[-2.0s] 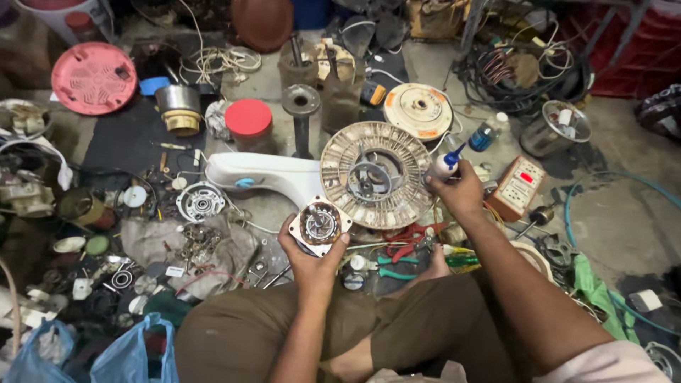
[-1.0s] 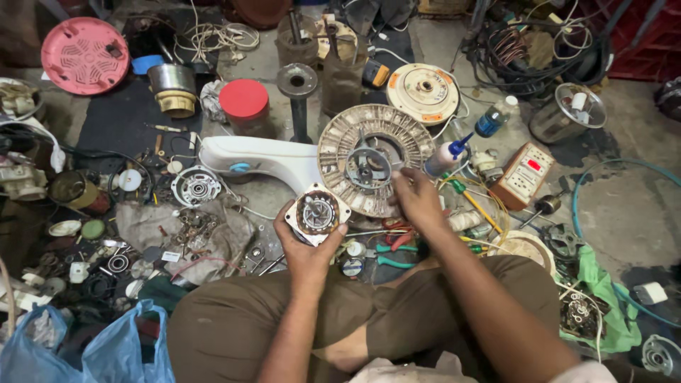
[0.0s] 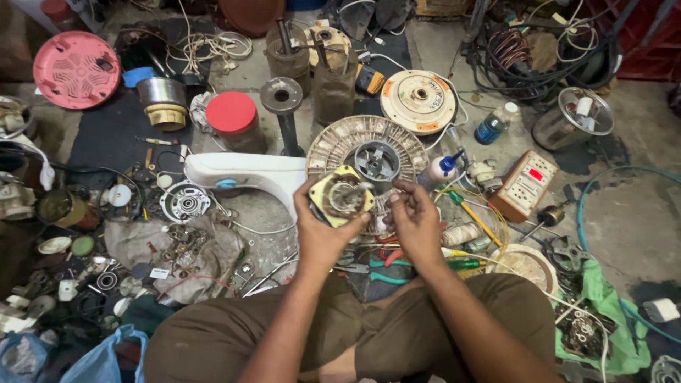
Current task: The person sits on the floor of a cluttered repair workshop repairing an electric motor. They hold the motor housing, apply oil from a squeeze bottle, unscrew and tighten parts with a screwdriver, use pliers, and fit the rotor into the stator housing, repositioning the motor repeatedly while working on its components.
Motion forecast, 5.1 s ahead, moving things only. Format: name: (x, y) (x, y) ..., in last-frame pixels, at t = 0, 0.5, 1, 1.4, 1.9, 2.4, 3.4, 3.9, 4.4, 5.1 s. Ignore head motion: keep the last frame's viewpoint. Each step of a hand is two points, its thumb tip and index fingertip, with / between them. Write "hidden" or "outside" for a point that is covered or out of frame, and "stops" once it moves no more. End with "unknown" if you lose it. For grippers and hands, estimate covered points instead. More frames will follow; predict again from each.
motor stator with rotor and shaft: (342, 198) (307, 185) (313, 169) (299, 173) (296, 176) (387, 155) stops
silver motor end cover with pin: (377, 161) (380, 150) (368, 146) (342, 148) (350, 226) (210, 325) (162, 366) (157, 287) (184, 267) (254, 217)
screwdriver with green handle and yellow shaft: (475, 263) (475, 263) (475, 263) (475, 263) (475, 263) (475, 263) (475, 263) (475, 263) (475, 263) (466, 250)
left hand: (365, 216)/(317, 181) (309, 200)/(303, 172) (327, 193)/(299, 150) (304, 208)/(269, 148) (286, 210)/(238, 143) (153, 304)/(230, 297) (57, 372)/(178, 325) (72, 277)/(173, 232) (131, 233)/(188, 228) (212, 202)/(247, 186)
right hand: (393, 198)/(395, 183) (381, 173)/(387, 166) (374, 192)/(384, 185) (338, 203)/(351, 193) (360, 293)/(365, 278) outside/(264, 349) outside (590, 330)/(593, 322) (465, 195)/(466, 183) (470, 263)/(443, 236)

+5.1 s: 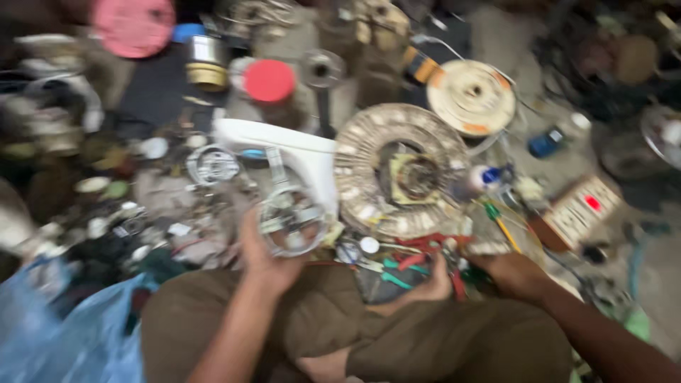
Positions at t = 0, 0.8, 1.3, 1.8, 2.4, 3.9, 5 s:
silver motor end cover with pin: (291, 221) (324, 223) (336, 235) (342, 239) (328, 256) (337, 253) (350, 267)
screwdriver with green handle and yellow shaft: (481, 274) (421, 301) (385, 303) (367, 301) (371, 301) (383, 291) (384, 283)
left hand: (257, 204)/(289, 194) (297, 197)/(339, 200) (309, 205)/(348, 205) (317, 213)/(353, 213) (303, 237)/(339, 224) (310, 225)/(349, 228) (333, 252)/(364, 243)
right hand: (483, 288)/(461, 257) (454, 354)/(453, 314) (407, 341)/(404, 304) (399, 347)/(377, 304) (386, 316)/(389, 293) (389, 322)/(395, 285) (409, 337)/(393, 293)

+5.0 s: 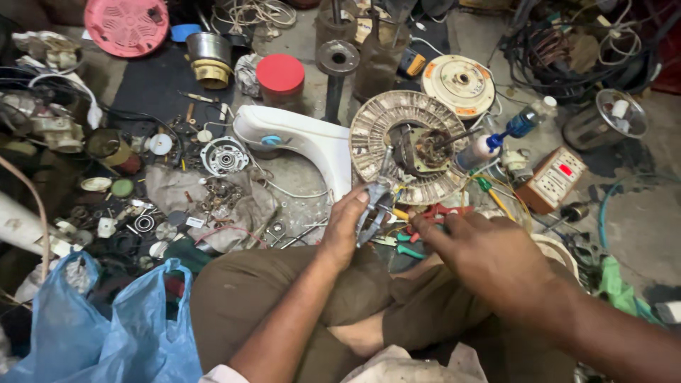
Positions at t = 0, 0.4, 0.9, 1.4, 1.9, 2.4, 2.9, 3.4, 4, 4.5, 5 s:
silver motor end cover with pin: (375, 211) (380, 214) (383, 213) (351, 200) (347, 198) (361, 196) (384, 203) (395, 213) (386, 197) (390, 199) (394, 209)
screwdriver with green handle and yellow shaft: (409, 217) (420, 231) (424, 227) (430, 281) (417, 319) (425, 307) (490, 196) (414, 178) (503, 185) (492, 195) (420, 190)
left hand: (361, 197)/(383, 191) (372, 210)/(387, 194) (374, 205)/(390, 193) (325, 179)/(363, 176) (314, 178)/(370, 169) (330, 175)/(368, 174) (354, 181)/(391, 184) (366, 176)/(405, 180) (356, 167)/(393, 166) (358, 176)/(395, 179) (368, 183)/(403, 181)
right hand: (436, 256)/(419, 221) (450, 261)/(441, 231) (438, 258)/(441, 233) (438, 294)/(440, 295) (424, 334)/(422, 312) (429, 319)/(431, 305) (450, 197)/(479, 180) (408, 191)/(419, 169) (477, 192)/(499, 174) (461, 202)/(488, 185) (408, 201)/(418, 179)

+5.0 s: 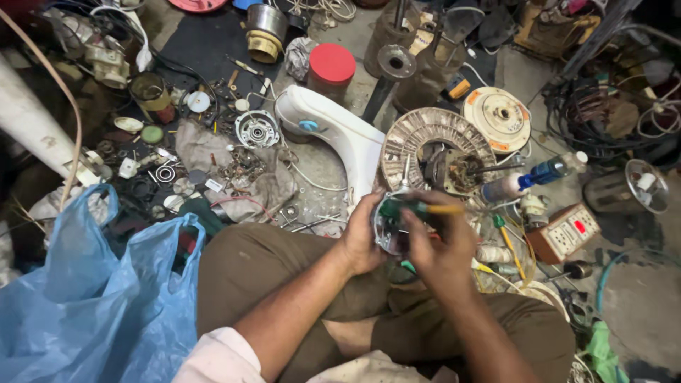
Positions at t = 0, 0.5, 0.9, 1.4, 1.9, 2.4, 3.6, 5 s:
white oil squeeze bottle with blue nozzle: (505, 187) (505, 187) (505, 187) (505, 187) (508, 189) (504, 204) (443, 201) (456, 240)
silver motor end cover with pin: (395, 222) (395, 214) (382, 206) (387, 206) (383, 205) (391, 203) (397, 203) (393, 210)
screwdriver with green handle and yellow shaft: (430, 210) (426, 222) (470, 252) (348, 350) stops
left hand: (376, 190)/(411, 197) (373, 183)/(405, 197) (355, 170)/(396, 184) (365, 179)/(397, 190) (354, 172)/(396, 191) (359, 176)/(402, 186) (364, 175)/(407, 189) (365, 180)/(402, 193)
right hand: (413, 218)/(429, 199) (418, 229)/(431, 209) (443, 266)/(456, 247) (449, 283)/(454, 271) (484, 195)/(513, 186) (486, 219)/(525, 186) (454, 220)/(448, 182) (441, 261)/(456, 226)

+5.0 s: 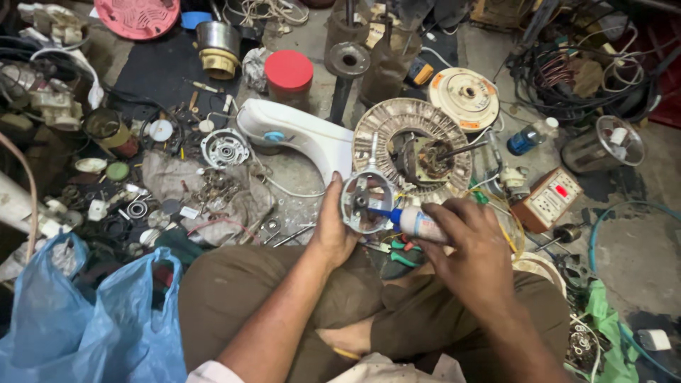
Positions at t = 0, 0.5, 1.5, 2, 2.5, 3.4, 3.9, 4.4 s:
white oil squeeze bottle with blue nozzle: (420, 223) (518, 202) (512, 191) (510, 192) (495, 188) (546, 196) (490, 206) hidden
silver motor end cover with pin: (367, 202) (364, 203) (366, 205) (365, 205) (365, 204) (370, 201) (470, 156) (477, 145)
left hand: (333, 176)/(374, 183) (332, 179)/(371, 186) (333, 180)/(374, 187) (332, 180)/(374, 186) (332, 181)/(372, 186) (355, 187)/(376, 179) (499, 182)/(460, 124) (503, 170)/(472, 112)
right hand: (421, 246)/(429, 209) (497, 208)/(536, 187) (496, 199)/(531, 178) (496, 198)/(528, 177) (482, 195)/(511, 175) (541, 195)/(557, 193) (469, 212)/(490, 192) (502, 169)/(501, 143)

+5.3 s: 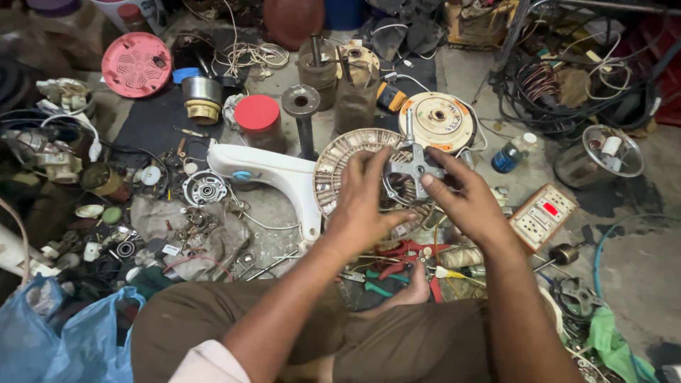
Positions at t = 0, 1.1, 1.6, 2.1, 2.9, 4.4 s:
motor stator with rotor and shaft: (398, 187) (375, 191) (379, 194) (373, 197) (374, 196) (375, 189)
silver motor end cover with pin: (414, 171) (389, 185) (390, 187) (388, 189) (383, 187) (371, 173)
left hand: (409, 218)/(383, 149) (379, 218)/(365, 163) (381, 220)/(367, 165) (380, 221)/(365, 168) (377, 211)/(367, 165) (354, 165)/(357, 154)
right hand: (426, 181)/(431, 155) (393, 215)/(394, 156) (393, 217)/(394, 158) (394, 221)/(397, 162) (388, 218)/(381, 160) (408, 180)/(406, 152)

